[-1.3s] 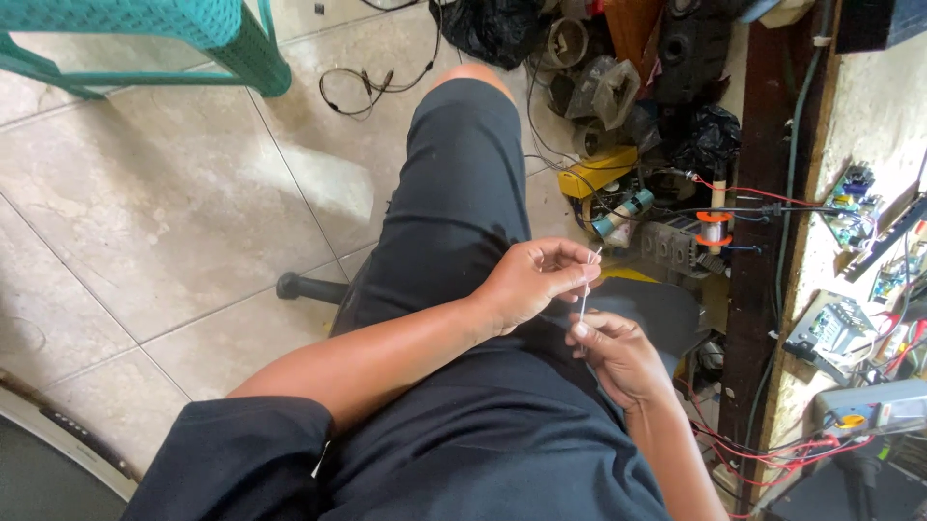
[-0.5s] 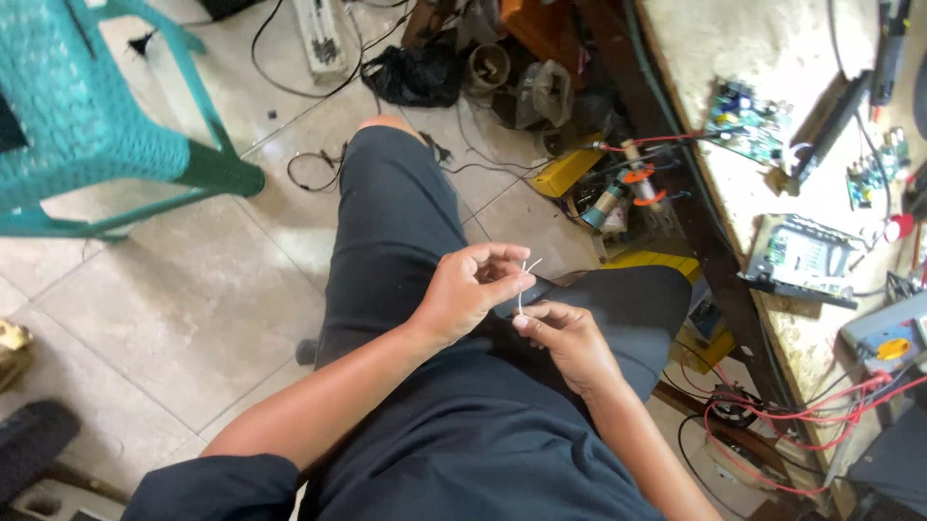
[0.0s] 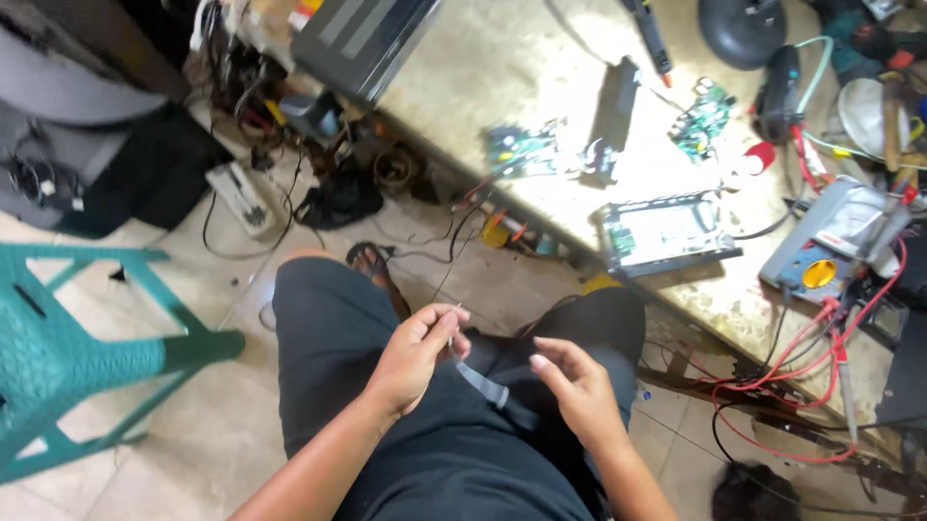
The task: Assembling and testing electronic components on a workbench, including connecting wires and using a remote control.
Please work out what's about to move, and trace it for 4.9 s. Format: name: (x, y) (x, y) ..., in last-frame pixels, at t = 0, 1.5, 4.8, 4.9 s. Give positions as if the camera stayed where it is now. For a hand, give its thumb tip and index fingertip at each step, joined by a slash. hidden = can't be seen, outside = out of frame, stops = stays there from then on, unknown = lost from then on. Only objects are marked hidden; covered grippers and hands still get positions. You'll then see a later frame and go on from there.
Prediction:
thin white wire: (453, 340) (485, 189) (379, 305) (379, 303)
left hand: (454, 316)/(467, 322) (497, 165)/(467, 168) (387, 223)/(364, 248) (388, 224)/(366, 248)
right hand: (536, 361)/(534, 345) (714, 255)/(739, 232) unknown

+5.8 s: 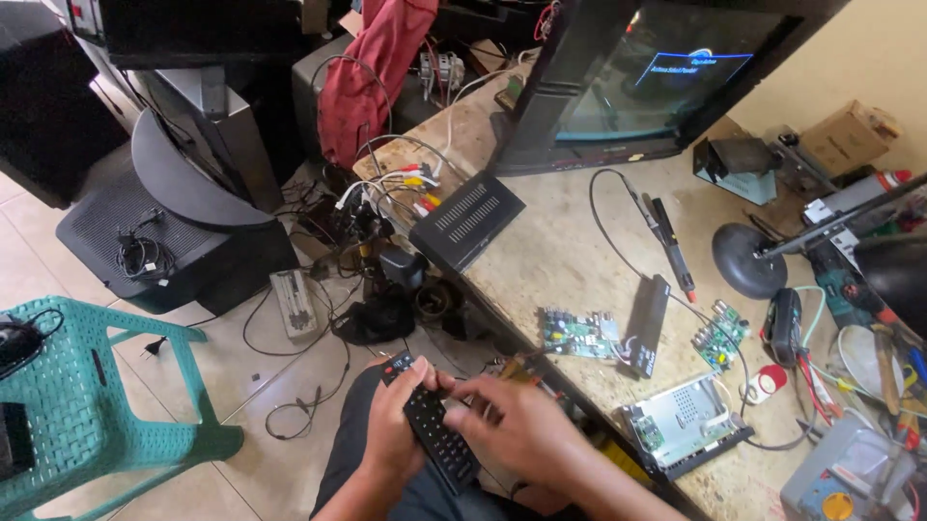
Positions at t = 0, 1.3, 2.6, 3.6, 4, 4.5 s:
black remote control: (430, 423) (419, 299) stops
black vented set-top box: (468, 221) (467, 227) (465, 228) (463, 241) stops
left hand: (423, 359)/(428, 386) (430, 240)/(404, 250) (430, 240)/(401, 252) (429, 247)/(402, 256) (429, 247)/(400, 256) (432, 248)/(406, 262)
right hand: (454, 403)/(461, 384) (458, 169)/(467, 178) (460, 169)/(460, 178) (460, 179)/(461, 184) (463, 179)/(466, 185) (463, 180)/(473, 184)

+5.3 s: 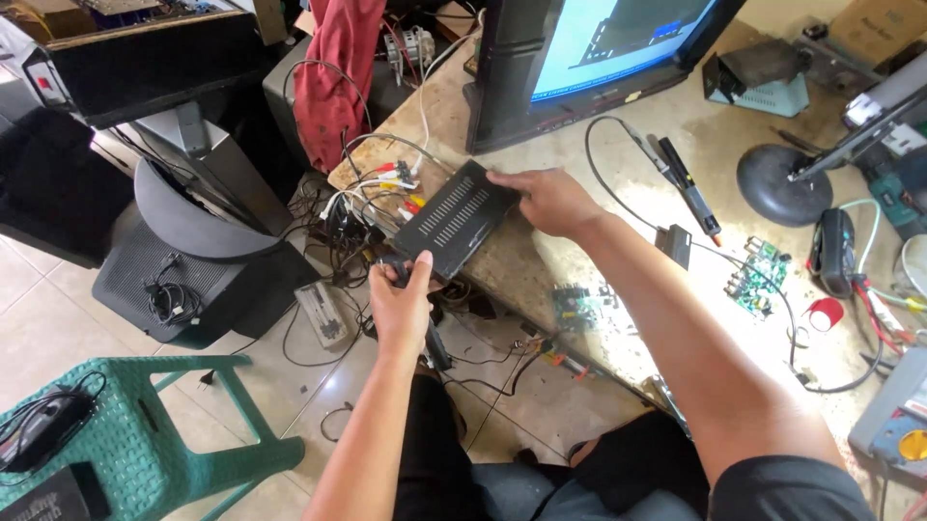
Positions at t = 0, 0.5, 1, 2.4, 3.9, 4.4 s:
black remote control: (423, 318) (426, 320) (426, 322) (430, 357) (629, 481) (608, 483)
left hand: (424, 259)/(400, 279) (421, 252)/(397, 272) (423, 245)/(397, 267) (428, 286)/(405, 306) (625, 435)/(591, 438) (607, 436)/(574, 439)
right hand: (531, 198)/(491, 175) (526, 221)/(506, 170) (488, 241)/(510, 177) (530, 261)/(539, 236) (659, 503)/(622, 482) (635, 504)/(602, 477)

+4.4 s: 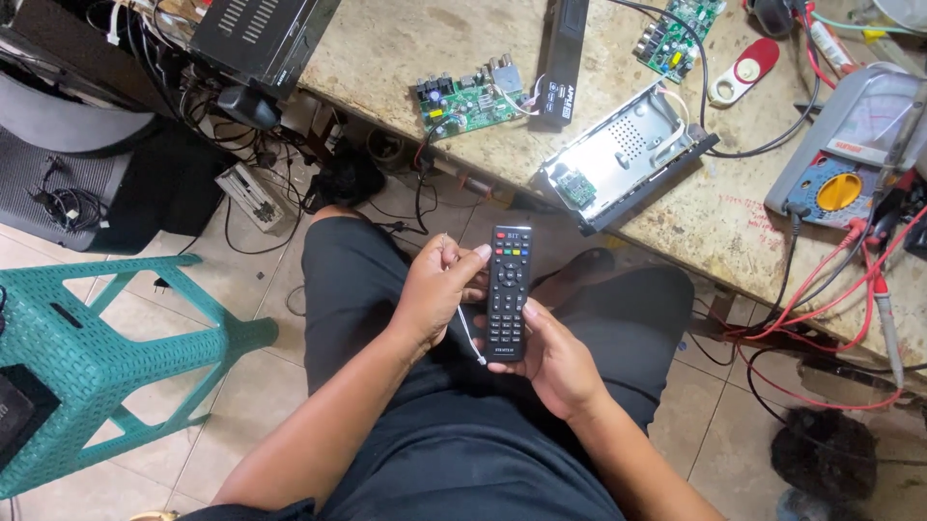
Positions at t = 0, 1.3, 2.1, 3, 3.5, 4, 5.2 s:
thin white wire: (468, 330) (477, 87) (331, 245) (351, 347) (404, 133) (395, 135) hidden
black remote control: (507, 294) (715, 198) (719, 210) (724, 193) (739, 198) (739, 198) hidden
black plastic front panel: (561, 58) (561, 58) (561, 58) (561, 58) (561, 58) (561, 58) (586, 62)
left hand: (491, 246)/(457, 255) (513, 59)/(473, 95) (320, 145)/(294, 184) (364, 260)/(329, 287) (430, 158)/(395, 133) (430, 153)/(390, 128) (441, 155)/(407, 136)
right hand: (526, 306)/(499, 289) (693, 230)/(754, 194) (695, 240)/(757, 207) (712, 190)/(739, 158) (583, 244)/(557, 158) (689, 41)/(703, 14) (569, 15)/outside

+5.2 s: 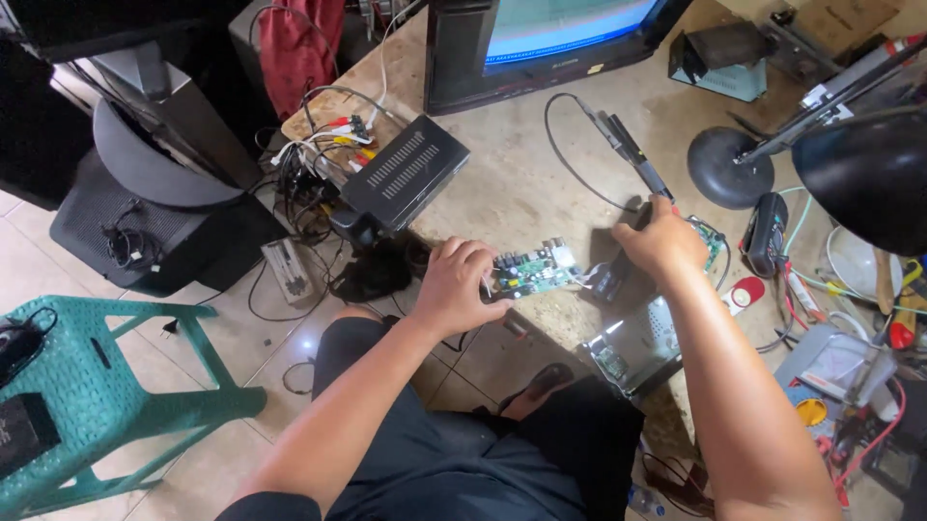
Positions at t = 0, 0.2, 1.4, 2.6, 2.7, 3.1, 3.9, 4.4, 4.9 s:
black RCA cable with colored plugs: (361, 158) (361, 158) (361, 158) (363, 162) (364, 162) (360, 155) (361, 154) (356, 151) (309, 251)
left hand: (503, 302)/(482, 283) (507, 305)/(483, 285) (447, 224)/(427, 192) (360, 196)/(321, 179) (370, 209)/(329, 198) (370, 209)/(336, 199) (365, 210)/(334, 200) (364, 213)/(336, 202) (317, 265)/(278, 244)
right hand: (618, 228)/(650, 201) (619, 227)/(654, 204) (595, 186)/(604, 174) (364, 160)/(386, 156) (365, 163)/(386, 155) (353, 153)/(377, 156) (346, 160)/(371, 161) (347, 163)/(372, 163) (303, 272)/(330, 268)

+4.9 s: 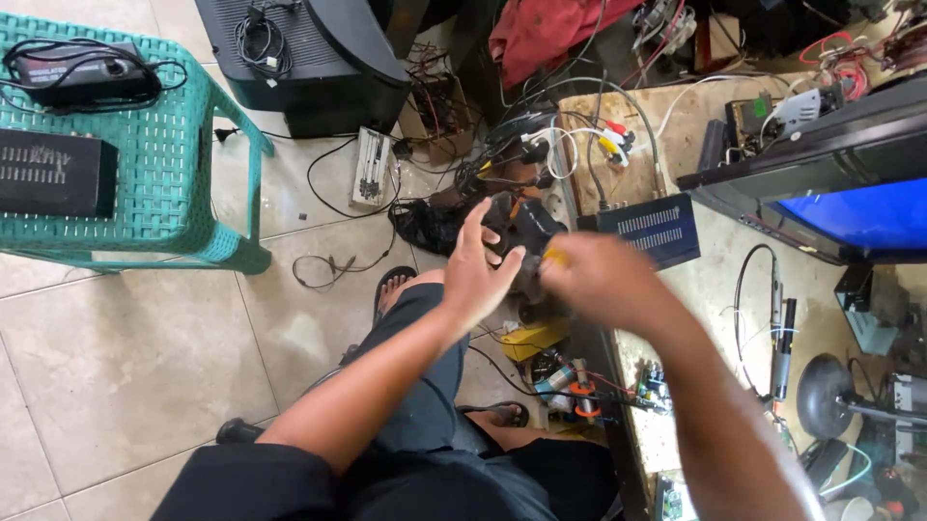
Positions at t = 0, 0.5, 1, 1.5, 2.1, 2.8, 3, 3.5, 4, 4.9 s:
black RCA cable with colored plugs: (553, 258) (529, 269) (524, 339) (497, 337) (598, 349) (755, 454) (807, 449) (798, 419) (813, 428) (803, 425)
left hand: (520, 256)/(491, 204) (484, 216)/(471, 212) (458, 188)/(451, 184) (449, 169)/(455, 167) (654, 99)/(654, 100) (654, 154)/(698, 123) (813, 195)/(767, 159) (644, 427)/(666, 361) (733, 396)/(715, 366) (632, 413)/(649, 375)
right hand: (542, 278)/(551, 282) (506, 283)/(512, 294) (509, 352)/(508, 352) (491, 347)/(499, 311) (545, 342)/(530, 347) (751, 436)/(723, 429) (770, 386)/(749, 370) (749, 371)/(730, 357) (779, 379)/(737, 376) (741, 391)/(726, 383)

